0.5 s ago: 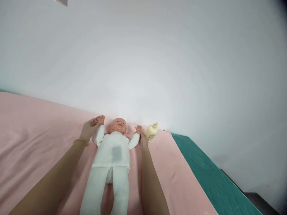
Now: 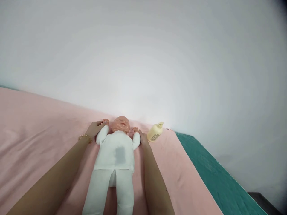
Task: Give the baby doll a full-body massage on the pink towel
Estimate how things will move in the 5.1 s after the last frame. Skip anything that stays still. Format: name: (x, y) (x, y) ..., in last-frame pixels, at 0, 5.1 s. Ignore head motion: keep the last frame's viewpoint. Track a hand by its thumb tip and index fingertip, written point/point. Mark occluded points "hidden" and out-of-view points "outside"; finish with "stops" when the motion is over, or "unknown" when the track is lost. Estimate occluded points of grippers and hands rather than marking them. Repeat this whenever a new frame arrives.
left hand: (109, 123)/(107, 125) (72, 135)/(71, 134)
right hand: (134, 127)/(133, 127) (153, 150)/(153, 149)

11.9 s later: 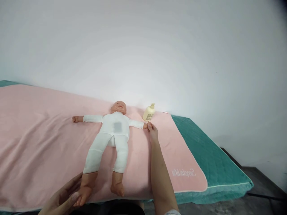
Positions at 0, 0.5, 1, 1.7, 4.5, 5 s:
right hand: (148, 123)/(148, 124) (148, 123)/(149, 121) (145, 117)/(148, 113) (121, 127)/(117, 125) (150, 122)/(151, 121) (148, 125)/(148, 128)

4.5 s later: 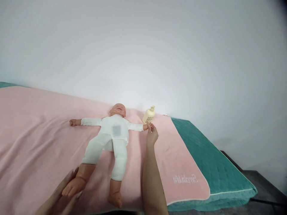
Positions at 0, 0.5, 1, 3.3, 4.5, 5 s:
right hand: (150, 126)/(150, 124) (148, 129)/(147, 132) (136, 128)/(138, 121) (143, 127)/(147, 122) (142, 127)/(145, 122) (149, 129)/(148, 132)

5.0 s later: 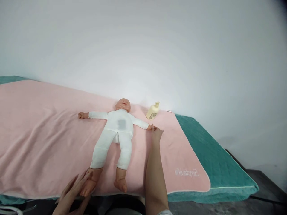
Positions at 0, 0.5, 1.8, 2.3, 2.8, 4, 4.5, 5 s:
right hand: (153, 124)/(152, 127) (146, 123)/(150, 118) (153, 123)/(153, 122) (153, 125)/(153, 129) (149, 123)/(152, 121) (146, 123)/(150, 118) (152, 126)/(152, 128) (150, 124)/(153, 120)

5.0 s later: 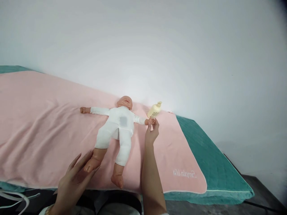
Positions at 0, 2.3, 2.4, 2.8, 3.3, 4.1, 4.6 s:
left hand: (91, 166)/(91, 152) (88, 120)/(83, 116) (88, 111)/(75, 111) (92, 107)/(80, 102) (108, 103)/(106, 97) (116, 114)/(117, 112) (90, 104)/(82, 105)
right hand: (151, 123)/(154, 119) (127, 164)/(131, 149) (119, 181)/(121, 159) (111, 194)/(119, 172) (131, 172)/(133, 158) (132, 136)/(132, 128) (122, 174)/(124, 163)

